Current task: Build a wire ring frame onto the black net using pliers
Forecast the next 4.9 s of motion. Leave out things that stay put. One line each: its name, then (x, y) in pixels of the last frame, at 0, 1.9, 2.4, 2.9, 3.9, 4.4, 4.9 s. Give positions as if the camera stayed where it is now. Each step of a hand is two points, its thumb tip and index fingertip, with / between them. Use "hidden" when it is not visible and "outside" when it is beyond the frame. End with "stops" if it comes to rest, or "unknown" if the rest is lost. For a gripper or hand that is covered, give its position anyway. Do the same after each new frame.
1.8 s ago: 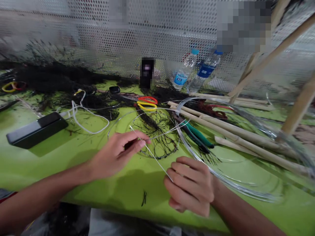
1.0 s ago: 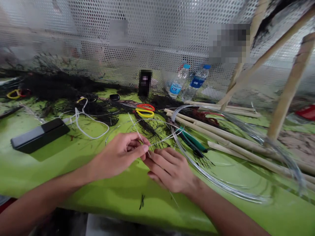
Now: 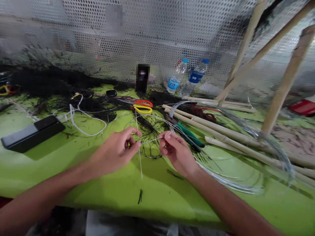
green-handled pliers: (186, 135) (212, 141) (248, 188) (216, 172) (162, 147) stops
short straight silver wire: (139, 144) (151, 182) stops
curved silver wire loop: (103, 134) (108, 137) (99, 135) (101, 132) (94, 135) (90, 138) (91, 140)
left hand: (141, 143)/(141, 138) (154, 148)/(157, 148) (147, 139)/(149, 139) (150, 136)/(149, 142) (143, 136)/(145, 141) (145, 138)/(146, 146) (146, 141)/(150, 147)
right hand: (164, 133)/(159, 138) (210, 157)/(192, 147) (252, 207)/(216, 186) unknown

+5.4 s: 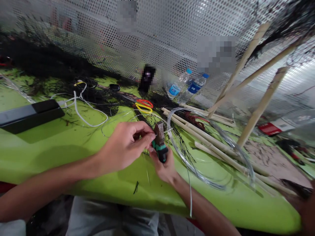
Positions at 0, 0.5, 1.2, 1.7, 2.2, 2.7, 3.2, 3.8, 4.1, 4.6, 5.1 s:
green-handled pliers: (160, 143) (162, 142) (192, 149) (193, 154) stops
short straight silver wire: (148, 176) (148, 176) (148, 176) (148, 176) (148, 176) (148, 176) (141, 146) (148, 140) (149, 139) (152, 137) (153, 137)
curved silver wire loop: (102, 129) (104, 128) (108, 132) (112, 131) (118, 133) (111, 133) (111, 131) (111, 132) (112, 131) (115, 130) (116, 127)
left hand: (154, 136)/(155, 142) (154, 132)/(154, 136) (157, 149)/(154, 152) (152, 154)/(152, 155) (154, 155)/(154, 157) (143, 162)/(146, 164) (139, 159)/(140, 164) (135, 158)/(139, 158) (140, 157)/(139, 159) (132, 156)/(135, 154) (137, 151)/(137, 151)
right hand: (148, 147)/(149, 152) (157, 153)/(153, 149) (192, 152)/(196, 148) (161, 151)/(159, 154) (172, 143)/(168, 147) (167, 138)/(163, 138) (139, 146)/(143, 151) (140, 147)/(144, 151) (141, 147)/(144, 151) (145, 147)/(148, 151) (146, 143)/(149, 148)

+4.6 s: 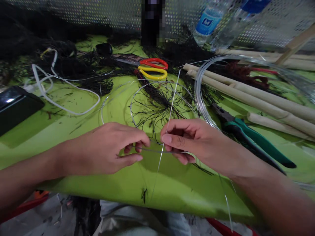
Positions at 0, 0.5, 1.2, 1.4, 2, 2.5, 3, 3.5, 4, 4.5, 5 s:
short straight silver wire: (169, 121) (168, 122) (167, 124) (164, 133) (157, 138) (159, 140) (154, 144) (157, 142) (167, 127) (166, 133) (160, 133)
curved silver wire loop: (102, 118) (98, 114) (96, 117) (94, 116) (92, 114) (88, 111) (86, 109) (81, 110) (76, 115) (86, 122) (87, 120)
small black twine scrap: (144, 195) (144, 195) (144, 195) (144, 195) (108, 177) stops
left hand: (139, 152)/(143, 148) (144, 148)/(144, 147) (151, 148)/(151, 150) (150, 148)/(149, 149) (147, 144)/(148, 147) (148, 142)/(149, 145) (145, 137)/(148, 140) (153, 135)/(147, 140) (159, 131)/(149, 137) (155, 144)/(151, 147) (151, 146)/(149, 145)
right hand: (156, 141)/(163, 145) (157, 136)/(165, 141) (152, 147)/(156, 148) (159, 157)/(154, 146) (158, 149)/(153, 142) (151, 145)/(154, 139) (150, 138)/(152, 141) (152, 135)/(151, 136) (161, 137)/(159, 140) (161, 133)/(160, 143) (159, 132)/(156, 142)

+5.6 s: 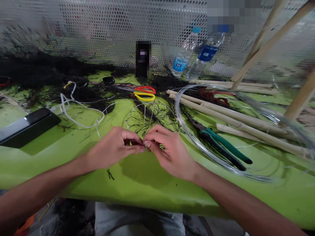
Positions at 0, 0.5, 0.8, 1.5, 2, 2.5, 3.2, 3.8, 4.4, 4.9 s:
short straight silver wire: (145, 136) (141, 135) (142, 139) (142, 146) (144, 146) (144, 141) (160, 117) (154, 140) (161, 141) (159, 134)
curved silver wire loop: (97, 128) (94, 128) (91, 127) (90, 125) (96, 130) (90, 125) (82, 105) (86, 113) (93, 123) (102, 118)
left hand: (146, 149)/(144, 151) (145, 152)/(141, 152) (146, 150)/(139, 151) (144, 142)/(140, 150) (144, 141)/(138, 151) (145, 142)/(137, 153) (153, 129)/(156, 130) (141, 154)/(147, 153) (148, 158)/(148, 162) (148, 146)/(152, 145)
right hand: (147, 140)/(144, 146) (146, 145)/(140, 148) (146, 154)/(139, 158) (142, 148)/(143, 147) (144, 151)/(143, 151) (146, 148)/(147, 152) (158, 131)/(167, 136) (172, 133)/(152, 151) (157, 143)/(159, 143) (162, 132)/(160, 136)

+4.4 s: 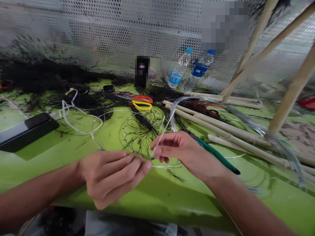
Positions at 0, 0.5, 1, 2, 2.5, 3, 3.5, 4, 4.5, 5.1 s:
short straight silver wire: (154, 151) (153, 143) (153, 140) (147, 149) (144, 153) (145, 152) (150, 147) (152, 142) (147, 138) (148, 137)
curved silver wire loop: (93, 131) (101, 127) (101, 126) (99, 123) (91, 121) (102, 119) (103, 119) (98, 121) (93, 123) (91, 122)
left hand: (141, 167)/(142, 170) (142, 154)/(146, 154) (140, 154)/(148, 148) (144, 146)/(140, 151) (135, 147)/(139, 148) (136, 147)/(145, 146) (139, 147)/(147, 145) (141, 148)/(145, 147) (138, 150)/(144, 144) (139, 146)/(140, 145)
right hand: (150, 153)/(152, 152) (156, 141)/(154, 146) (152, 144)/(150, 146) (151, 154)/(143, 156) (148, 150)/(147, 152) (144, 156)/(149, 152) (153, 152)/(151, 152) (154, 151)/(147, 154) (149, 145)/(141, 146) (146, 145)/(140, 141)

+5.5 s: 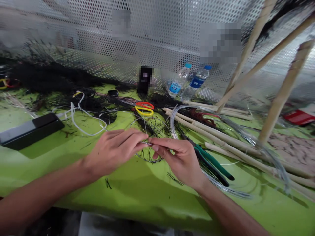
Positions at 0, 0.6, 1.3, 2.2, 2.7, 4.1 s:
short straight silver wire: (149, 142) (152, 141) (150, 146) (152, 158) (151, 156) (149, 151)
left hand: (147, 145)/(146, 137) (140, 142)/(147, 141) (144, 144)/(145, 145) (145, 153)/(147, 152) stops
right hand: (153, 147)/(145, 143) (153, 146)/(149, 146) (154, 147)/(148, 150) (149, 158)/(149, 157) (153, 155)/(152, 159) (156, 154)/(149, 158)

